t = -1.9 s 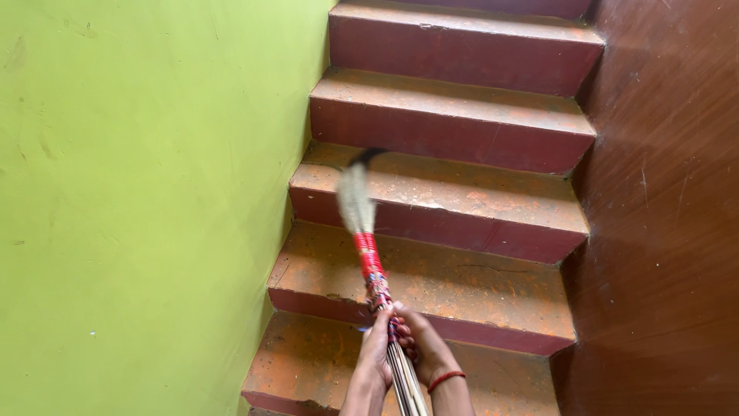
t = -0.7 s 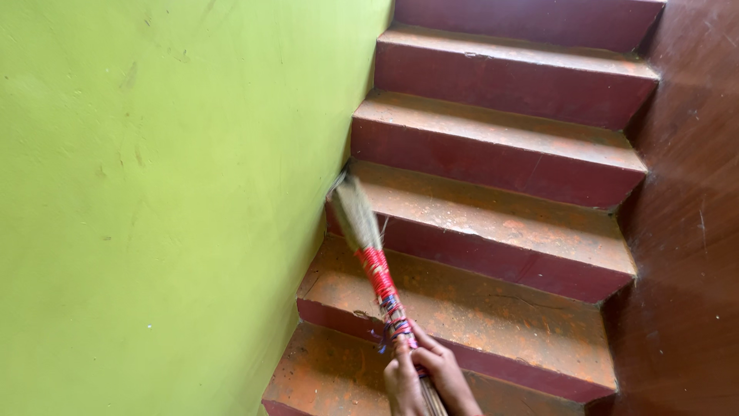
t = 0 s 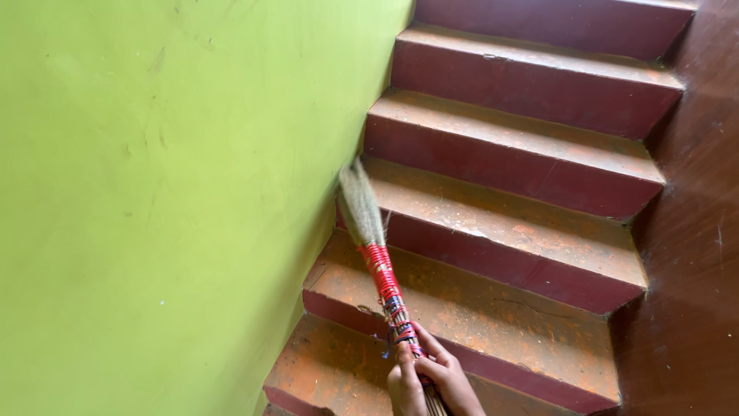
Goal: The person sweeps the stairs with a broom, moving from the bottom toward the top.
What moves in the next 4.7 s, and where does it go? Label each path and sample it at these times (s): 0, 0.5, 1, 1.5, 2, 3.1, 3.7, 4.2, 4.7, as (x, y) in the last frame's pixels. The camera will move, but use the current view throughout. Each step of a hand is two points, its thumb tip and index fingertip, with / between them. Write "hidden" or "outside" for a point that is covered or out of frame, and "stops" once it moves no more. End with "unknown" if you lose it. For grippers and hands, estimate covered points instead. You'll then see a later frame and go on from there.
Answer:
grass broom with red binding: (382, 274) (419, 281) (352, 246) (349, 242) (356, 246) (381, 236) (336, 256) (340, 255) (349, 257)
loose broom straw: (385, 188) (385, 188) (385, 188) (424, 156) (449, 192) stops
left hand: (398, 345)/(428, 354) (394, 351)/(410, 370) (359, 308)/(380, 310) (343, 302)/(354, 314) (359, 300)/(372, 313) (362, 304)/(374, 318) (337, 322)/(355, 330) (343, 317)/(358, 329) (350, 320)/(365, 333)
right hand: (415, 360)/(414, 324) (400, 356)/(396, 347) (357, 298)/(359, 281) (342, 293)/(343, 283) (349, 279)/(356, 264) (363, 279)/(382, 254) (334, 296)/(351, 264) (336, 293)/(350, 268) (344, 298)/(361, 271)

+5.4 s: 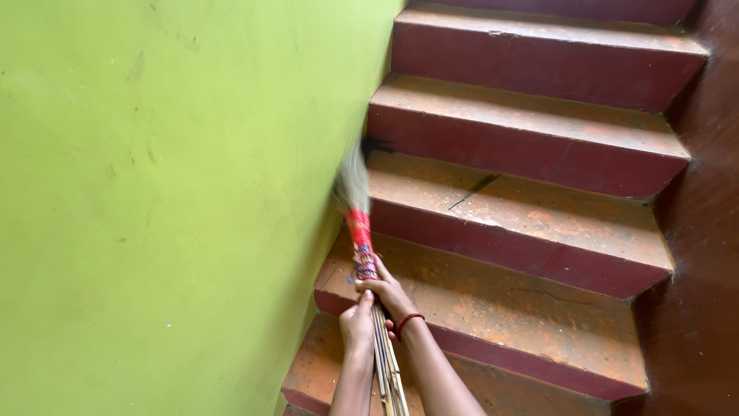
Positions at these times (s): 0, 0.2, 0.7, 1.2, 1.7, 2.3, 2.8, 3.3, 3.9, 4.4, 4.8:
grass broom with red binding: (360, 237) (378, 252) (480, 279) (455, 257) (360, 257) (488, 278) (372, 243) (397, 275) (539, 313) (407, 252) (409, 280)
left hand: (367, 292)/(380, 303) (386, 304)/(399, 319) (460, 338)/(464, 360) (431, 340)/(442, 350) (358, 321)/(371, 333) (463, 340)/(468, 363) (348, 332)/(362, 344) (404, 339)/(410, 363) (521, 388)/(514, 405) (383, 314)/(405, 338) (392, 338)/(413, 367)
right hand: (363, 286)/(378, 255) (379, 297)/(387, 266) (458, 329)/(480, 307) (434, 325)/(462, 294) (367, 312)/(366, 328) (475, 335)/(456, 349) (353, 318)/(352, 326) (397, 334)/(396, 346) (510, 376)/(499, 385) (396, 319)/(397, 331) (410, 346)/(413, 361)

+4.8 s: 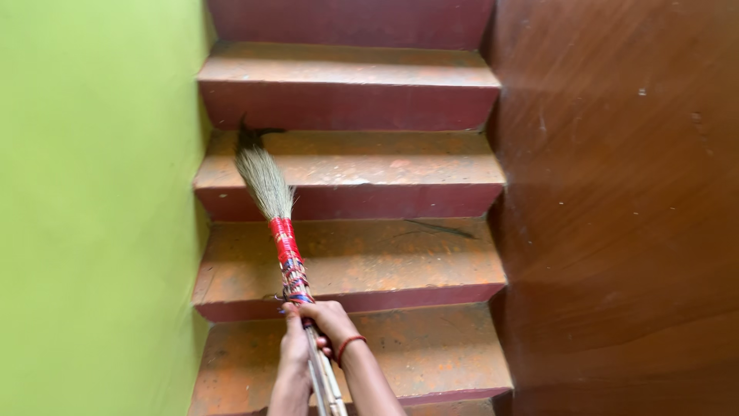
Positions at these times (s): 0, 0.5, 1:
grass broom with red binding: (286, 247) (368, 236) (414, 235)
left hand: (286, 309)/(315, 328) (363, 289)/(382, 322) (401, 288)/(416, 325)
right hand: (298, 308)/(303, 321) (376, 295)/(377, 313) (415, 293)/(415, 312)

